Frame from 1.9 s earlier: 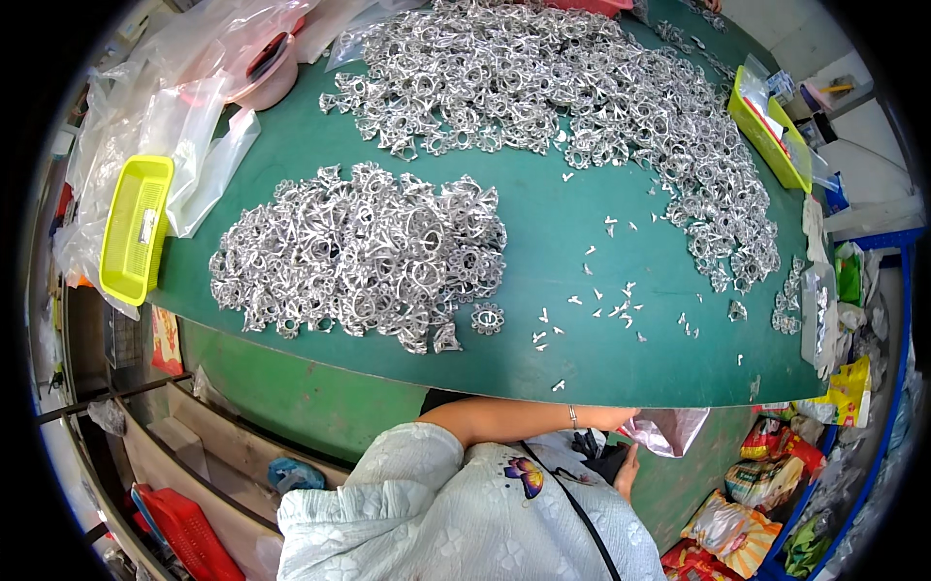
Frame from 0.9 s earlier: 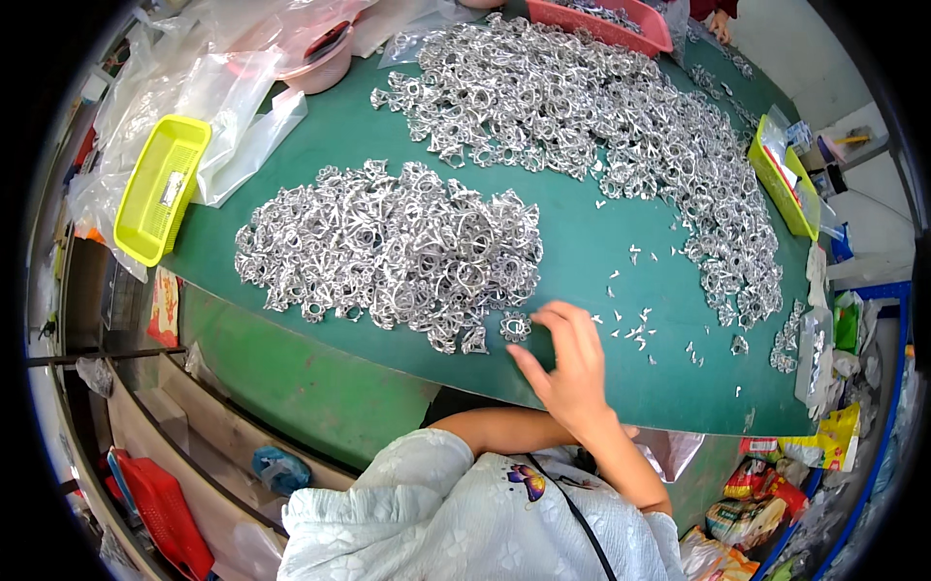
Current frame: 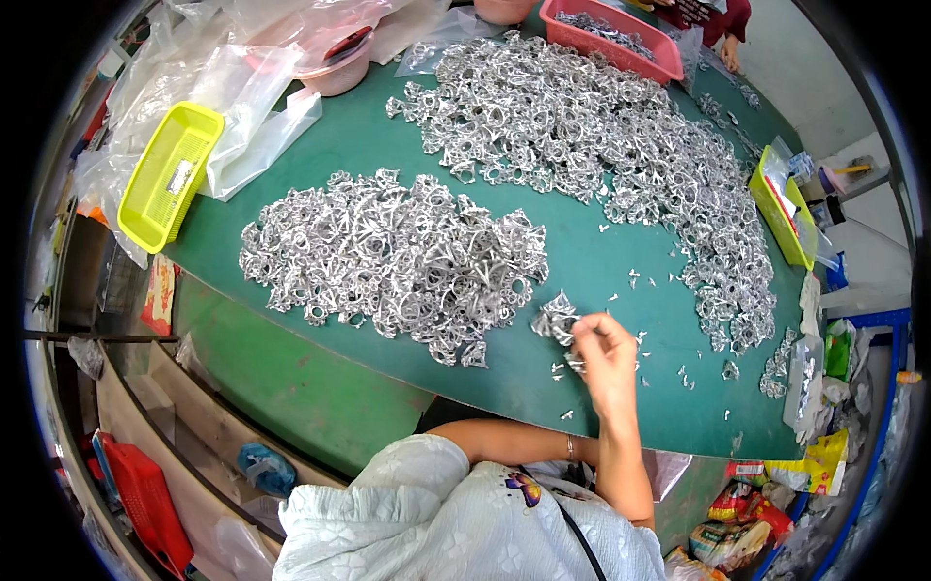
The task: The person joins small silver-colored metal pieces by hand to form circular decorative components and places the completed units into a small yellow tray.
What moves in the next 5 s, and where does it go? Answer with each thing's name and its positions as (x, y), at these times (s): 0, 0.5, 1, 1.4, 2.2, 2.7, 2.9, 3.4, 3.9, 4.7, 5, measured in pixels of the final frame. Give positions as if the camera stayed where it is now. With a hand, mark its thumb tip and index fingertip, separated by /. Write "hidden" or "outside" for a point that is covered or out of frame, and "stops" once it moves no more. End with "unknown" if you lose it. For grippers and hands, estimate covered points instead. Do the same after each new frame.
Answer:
clear plastic bag: (668, 472) (669, 476) (637, 475) (671, 470) (665, 477) (621, 471) (637, 473) (673, 473) (670, 472) (656, 471) (657, 470)
silver metal ornaments: (570, 346) (636, 390) hidden hidden hidden hidden hidden hidden hidden hidden hidden
silver metal ornaments: hidden (581, 312) (581, 312) (581, 312) (627, 374) (667, 451) (657, 472) hidden hidden hidden hidden
silver metal ornaments: hidden (557, 287) (557, 287) (557, 287) (557, 287) (557, 287) (557, 287) (557, 287) (566, 323) hidden hidden
left hand: (632, 463)/(629, 462) (627, 464)/(624, 464) (619, 459)/(616, 458) (625, 464)/(623, 464) (621, 466)/(621, 465) (621, 468)/(621, 466) (619, 464)/(620, 462) (628, 457)/(630, 455) (626, 453)/(628, 451) (605, 437)/(608, 434) (606, 437)/(610, 434)
right hand: (577, 323)/(571, 330) (649, 374)/(628, 381) (652, 457)/(657, 458) (608, 437)/(618, 419) (651, 376)/(628, 341) (683, 456)/(666, 427) (666, 474)/(660, 455) (608, 433)/(606, 417) (571, 322)/(577, 316) (490, 394)/(495, 369) (501, 387)/(510, 365)

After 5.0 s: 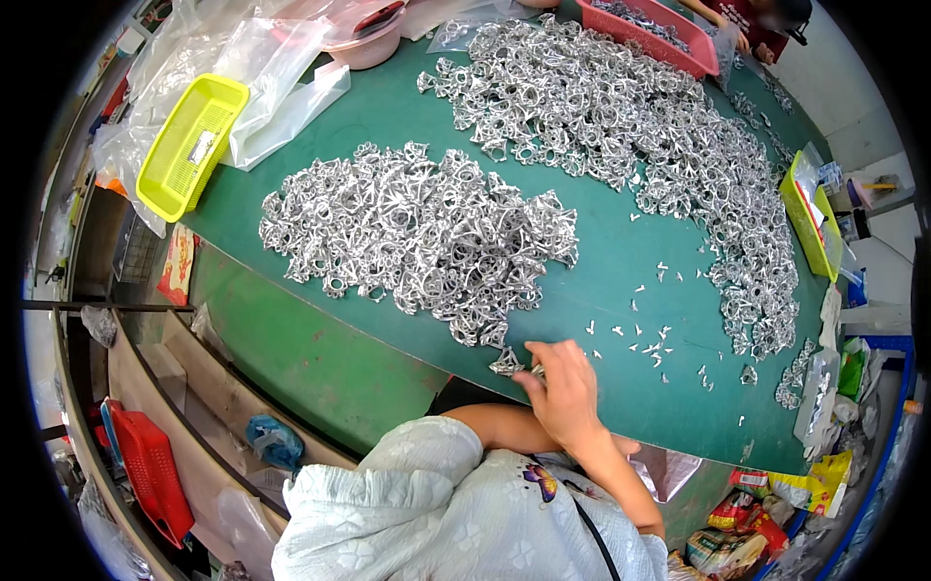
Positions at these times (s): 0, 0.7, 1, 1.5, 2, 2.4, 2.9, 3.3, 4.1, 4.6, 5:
clear plastic bag: (665, 471) (646, 473) (644, 471) (625, 463) (627, 466) (631, 466) (678, 473) (674, 475) (646, 465) (675, 471) (677, 473)
silver metal ornaments: (515, 366) (673, 474) hidden hidden hidden hidden hidden hidden hidden hidden hidden
silver metal ornaments: hidden hidden hidden hidden (592, 284) (673, 341) (600, 353) (639, 369) (668, 483) hidden hidden
silver metal ornaments: hidden hidden hidden hidden hidden (617, 320) (617, 320) (617, 320) (617, 320) (617, 320) (609, 289)
left hand: (618, 432)/(621, 429) (636, 453)/(641, 452) (630, 453)/(636, 451) (630, 450)/(636, 448) (629, 453)/(636, 452) (629, 456)/(636, 456) (631, 447)/(640, 446) (627, 453)/(636, 453) (611, 452)/(622, 455) (622, 457)/(619, 458) (625, 455)/(624, 456)
right hand: (518, 372)/(530, 350) (661, 485)/(665, 471) (637, 469)/(653, 457) (552, 324)/(561, 236) (601, 314)/(596, 278) (653, 332)/(670, 297) (597, 357)/(609, 348) (636, 368)/(633, 351) (661, 481)/(668, 467) (624, 439)/(628, 425) (603, 305)/(621, 288)

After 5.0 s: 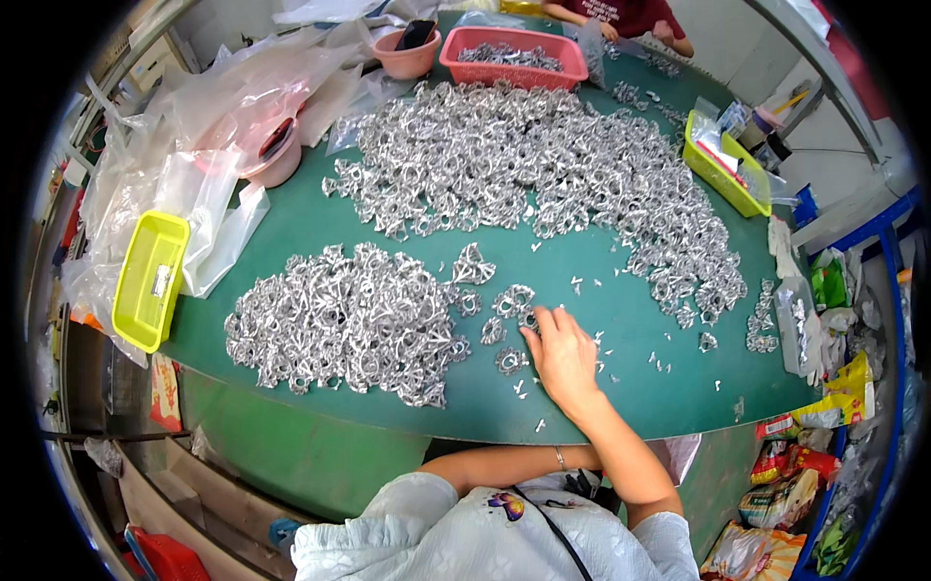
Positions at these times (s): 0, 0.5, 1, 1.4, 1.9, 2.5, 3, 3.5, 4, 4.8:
clear plastic bag: (682, 455) (642, 468) (648, 461) (684, 450) (688, 445) (652, 465) (678, 454) (629, 469) (648, 459) (619, 464)
silver metal ornaments: (529, 320) (673, 451) hidden hidden hidden hidden hidden hidden hidden hidden
silver metal ornaments: (511, 360) (511, 360) (511, 360) (511, 360) (524, 351) (676, 468) hidden hidden hidden hidden
silver metal ornaments: (512, 301) (512, 301) (512, 301) (512, 301) (512, 301) (512, 301) (512, 301) (542, 310) (676, 459) hidden
left hand: (625, 458)/(625, 459) (623, 460)/(624, 462) (616, 460)/(617, 461) (627, 448)/(629, 449) (637, 439)/(642, 439) (617, 460)/(625, 460) (633, 460)/(636, 460) (633, 458)/(638, 458) (607, 456)/(620, 458) (633, 459)/(640, 458)
right hand: (531, 335)/(542, 314) (677, 442)/(671, 444) (648, 464)/(649, 462) (513, 381)/(517, 333) (526, 346)/(520, 329) (669, 473)/(675, 456) (606, 484)/(601, 461) (536, 318)/(544, 301) (676, 457)/(673, 451) (489, 287)/(464, 252)

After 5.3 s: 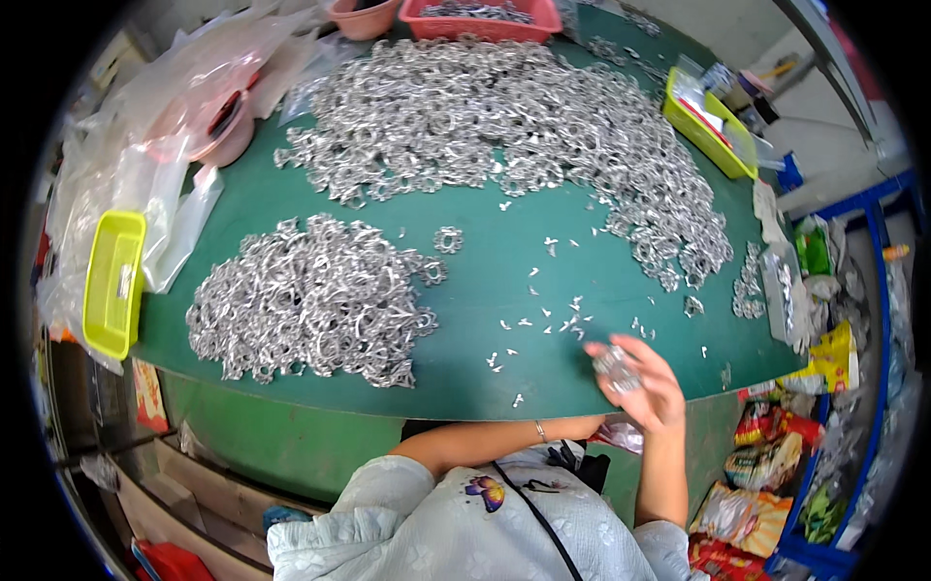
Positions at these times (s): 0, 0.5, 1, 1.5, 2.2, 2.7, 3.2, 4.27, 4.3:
clear plastic bag: (621, 431) (632, 428) (614, 432) (621, 433) (657, 417) (664, 418) (666, 417) (627, 429) (629, 429)
silver metal ornaments: (617, 369) (638, 440) hidden hidden hidden hidden hidden hidden hidden
silver metal ornaments: (448, 240) (448, 240) (448, 240) (629, 364) hidden hidden hidden hidden hidden
silver metal ornaments: hidden hidden hidden hidden (420, 322) (439, 326) (433, 318) (664, 426) (665, 434)
left hand: (618, 414)/(626, 419) (602, 423)/(600, 425) (613, 420)/(615, 421) (607, 422)/(615, 422) (602, 429)/(612, 423) (608, 422)/(615, 418) (613, 419)/(618, 418) (597, 428)/(606, 427) (595, 427)/(604, 428)
right hand: (644, 381)/(608, 340) (630, 451)/(635, 430) (445, 291)/(437, 246) (651, 371)/(627, 357) (579, 447)/(577, 434) (436, 331)/(442, 311) (422, 321)/(425, 308) (676, 415)/(672, 421) (674, 421)/(670, 426)

